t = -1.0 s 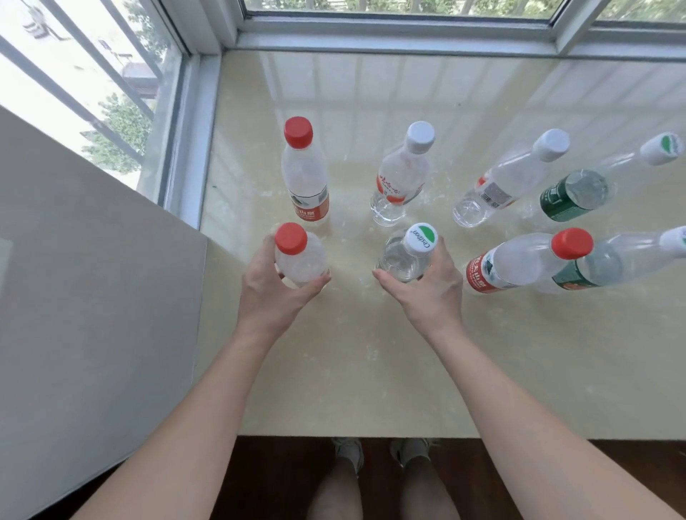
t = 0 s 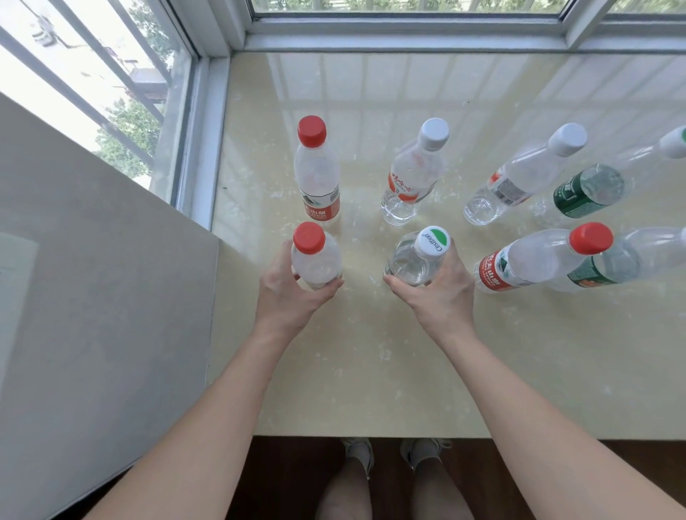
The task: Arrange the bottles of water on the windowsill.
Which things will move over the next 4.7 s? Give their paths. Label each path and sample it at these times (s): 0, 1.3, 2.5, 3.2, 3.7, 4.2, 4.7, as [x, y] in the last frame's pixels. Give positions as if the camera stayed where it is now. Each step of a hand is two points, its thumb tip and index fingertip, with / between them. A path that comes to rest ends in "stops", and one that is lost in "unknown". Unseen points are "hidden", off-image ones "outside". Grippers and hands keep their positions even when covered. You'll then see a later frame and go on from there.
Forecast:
red-capped clear bottle: [317, 177] [317, 177] [319, 176] [326, 172] [331, 169] stops
white-capped bottle with red label: [521, 178] [521, 178] [521, 178] [521, 178] [521, 178] [521, 178] [533, 166]
left hand: [342, 281]/[311, 246] [329, 182]/[291, 129] [337, 185]/[312, 144] [412, 121]/[388, 23] [581, 165]/[547, 109] [571, 180]/[533, 149] [576, 177]/[535, 148]
right hand: [385, 277]/[417, 248] [386, 194]/[428, 155] [403, 205]/[407, 133] [676, 154]/outside outside [614, 196]/[625, 137] [598, 200]/[610, 163]

